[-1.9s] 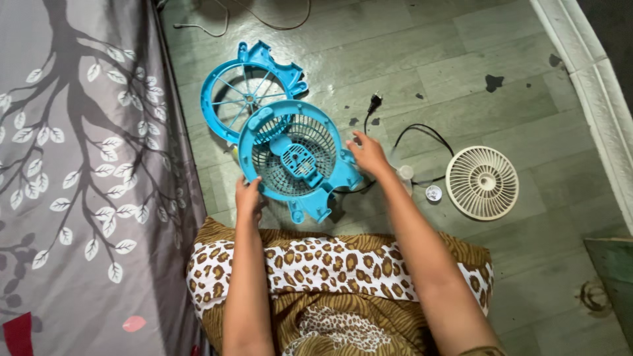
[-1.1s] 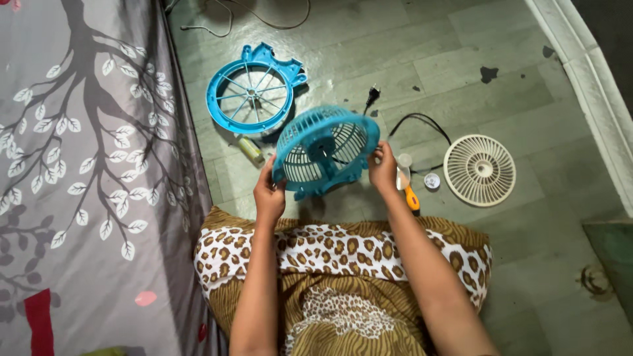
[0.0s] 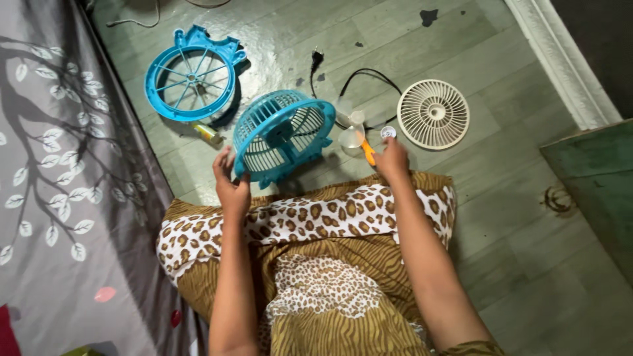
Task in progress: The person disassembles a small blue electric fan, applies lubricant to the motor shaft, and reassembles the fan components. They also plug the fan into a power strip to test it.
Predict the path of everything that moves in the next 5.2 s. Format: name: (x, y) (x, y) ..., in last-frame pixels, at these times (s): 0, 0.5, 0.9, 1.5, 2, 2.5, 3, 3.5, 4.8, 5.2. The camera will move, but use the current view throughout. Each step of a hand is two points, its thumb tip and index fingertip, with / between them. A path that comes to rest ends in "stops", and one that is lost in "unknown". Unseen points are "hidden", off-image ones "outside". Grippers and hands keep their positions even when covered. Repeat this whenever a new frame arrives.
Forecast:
blue fan housing with motor: (283, 136) (282, 139) (280, 138) (280, 149) (281, 150) (284, 149) (282, 151) (276, 146) (277, 161) (278, 162)
orange-handled screwdriver: (369, 153) (368, 151) (380, 147) (348, 144) (292, 133) (282, 127) (277, 132) hidden hidden hidden
left hand: (247, 173)/(226, 153) (257, 167)/(237, 150) (250, 169)/(246, 165) (254, 177)/(255, 181) (257, 175)/(257, 180) (259, 179)/(261, 185) (260, 174)/(241, 164) (293, 148)/(285, 121) (293, 180)/(273, 152) (293, 181)/(272, 151)
right hand: (373, 155)/(385, 143) (367, 162)/(379, 153) (381, 152)/(387, 145) (364, 141)/(367, 139) (302, 138)/(309, 131) (288, 139)/(297, 130) (293, 144)/(286, 135) (290, 146)/(289, 128) (285, 151)/(277, 147) (297, 156)/(301, 151)

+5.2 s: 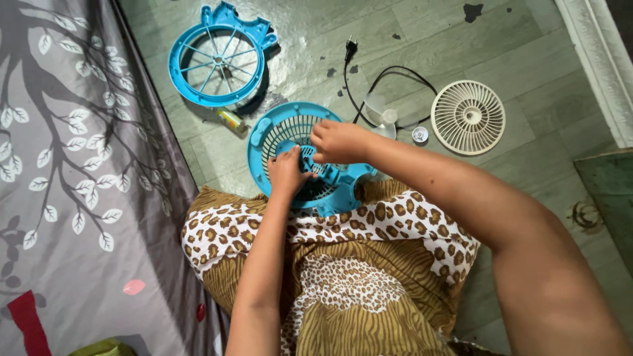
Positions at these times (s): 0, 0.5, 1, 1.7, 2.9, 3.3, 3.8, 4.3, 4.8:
left hand: (316, 178)/(297, 146) (319, 146)/(315, 122) (320, 141)/(317, 127) (323, 143)/(318, 130) (318, 143)/(312, 113) (317, 149)/(313, 118) (319, 146)/(316, 127) (317, 148)/(319, 119) (316, 139)/(311, 131)
right hand: (327, 156)/(332, 151) (322, 146)/(321, 142) (318, 141)/(315, 131) (316, 142)/(315, 130) (315, 145)/(316, 122) (316, 144)/(311, 138) (313, 143)/(317, 128) (314, 148)/(312, 145) (312, 137)/(315, 125)

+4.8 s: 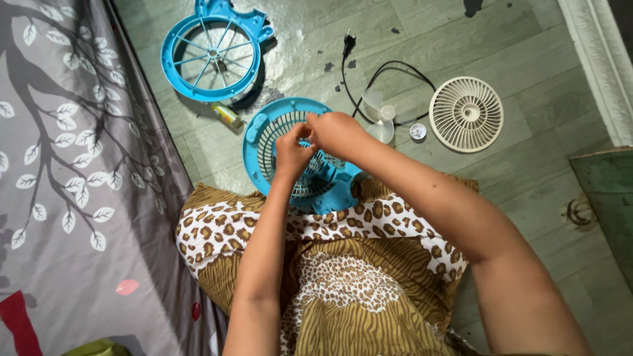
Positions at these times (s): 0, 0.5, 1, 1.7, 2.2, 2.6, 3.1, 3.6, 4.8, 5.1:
left hand: (316, 139)/(310, 130) (315, 148)/(314, 116) (315, 145)/(318, 122) (324, 150)/(322, 122) (323, 139)/(313, 116) (321, 146)/(318, 112) (319, 144)/(308, 116) (317, 144)/(310, 122) (317, 142)/(319, 116) (315, 147)/(318, 117)
right hand: (312, 137)/(315, 125) (313, 141)/(303, 138) (316, 148)/(314, 145) (324, 144)/(315, 140) (322, 139)/(313, 127) (322, 142)/(312, 134) (308, 143)/(312, 125) (318, 140)/(311, 125) (308, 139)/(317, 128) (317, 140)/(314, 129)

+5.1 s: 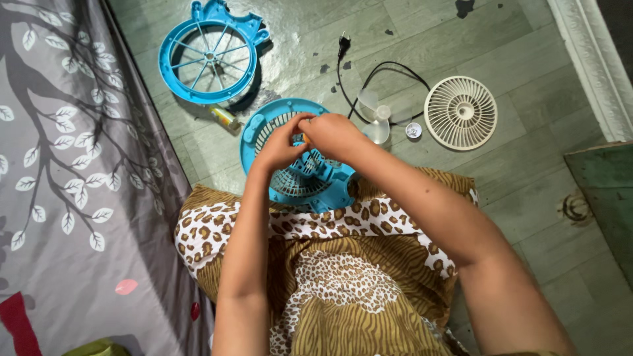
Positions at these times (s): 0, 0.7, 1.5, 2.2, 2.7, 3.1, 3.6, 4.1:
orange-handled screwdriver: (306, 138) hidden hidden hidden hidden hidden (370, 132) (384, 161)
left hand: (310, 148)/(312, 119) (305, 147)/(309, 115) (307, 148)/(298, 124) (311, 148)/(303, 120) (304, 149)/(299, 122) (310, 168)/(295, 127) (310, 162)/(296, 133) (317, 155)/(301, 130)
right hand: (313, 141)/(309, 131) (308, 138)/(308, 131) (307, 144)/(305, 130) (302, 139)/(308, 137) (303, 145)/(301, 136) (300, 150)/(311, 148) (386, 135)/(384, 120) (398, 164)/(397, 152)

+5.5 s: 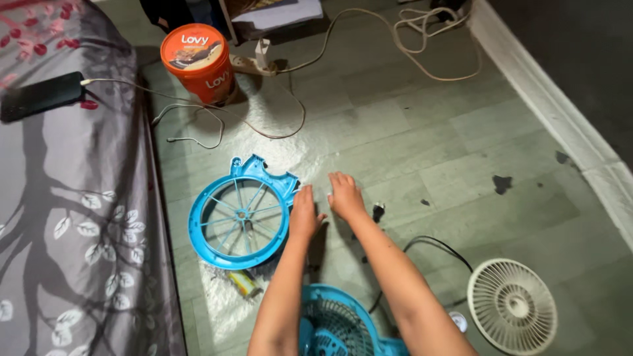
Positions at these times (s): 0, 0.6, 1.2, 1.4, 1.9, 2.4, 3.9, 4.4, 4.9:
blue fan housing with motor: (331, 328) (331, 328) (331, 328) (331, 328) (331, 328) (331, 328) (331, 328) (331, 328) (318, 287)
beige power strip: (251, 65) (251, 65) (254, 59) (254, 62) (263, 81) (266, 92) (280, 163) (300, 191) (295, 174)
white phone charger with cable: (279, 136) (285, 107) (301, 133) (309, 145) (297, 199) (294, 208) (327, 287) stops
blue spoked fan ring: (243, 217) (243, 217) (243, 217) (243, 217) (210, 215) (211, 225) stops
left hand: (325, 216)/(309, 185) (330, 213)/(308, 174) (329, 207)/(302, 166) (317, 201)/(305, 171) (293, 186)/(284, 184) (288, 193)/(284, 189) (311, 211)/(295, 193) (301, 254)/(290, 231) (257, 280)/(261, 274)
right hand: (330, 197)/(331, 175) (304, 149)/(298, 126) (312, 164)/(311, 160) (313, 179)/(315, 176) (295, 212)/(295, 204) (298, 203)/(295, 206) (317, 172)/(316, 170) (339, 187)/(341, 170) (369, 255)/(372, 238)

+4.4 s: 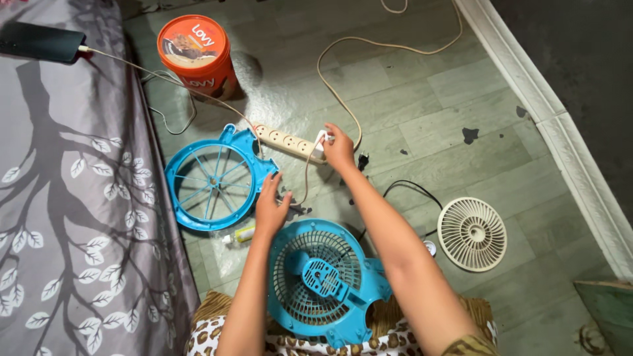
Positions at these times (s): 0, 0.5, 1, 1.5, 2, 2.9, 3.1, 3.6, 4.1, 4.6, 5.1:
blue fan housing with motor: (320, 281) (307, 241) (306, 228) (301, 213) (303, 211) (307, 223) (309, 227) (309, 225) (308, 226) (307, 236) (319, 241)
translucent fan blade: (389, 214) (389, 214) (389, 214) (389, 214) (386, 212) (371, 268) (360, 269) (379, 265) stops
black power cord with plug: (400, 182) (400, 182) (400, 182) (400, 182) (400, 182) (400, 182) (400, 182) (366, 207) (355, 172) (369, 130) (355, 128)
left hand: (290, 195)/(280, 174) (251, 221)/(255, 218) (260, 226)/(261, 224) (286, 226)/(280, 217) (315, 230)/(302, 234) (284, 232)/(297, 232) (282, 235)/(295, 232) (287, 224)/(293, 223) (263, 194)/(268, 192) (279, 200)/(289, 205) (280, 207)/(288, 207)
right hand: (325, 140)/(327, 125) (350, 199)/(353, 186) (349, 227)/(353, 207) (343, 240)/(350, 220) (382, 223)/(389, 214) (377, 260)/(374, 256) (367, 260)/(366, 256) (368, 221)/(378, 215) (353, 179)/(355, 175) (366, 134)/(369, 124) (354, 130)/(354, 125)

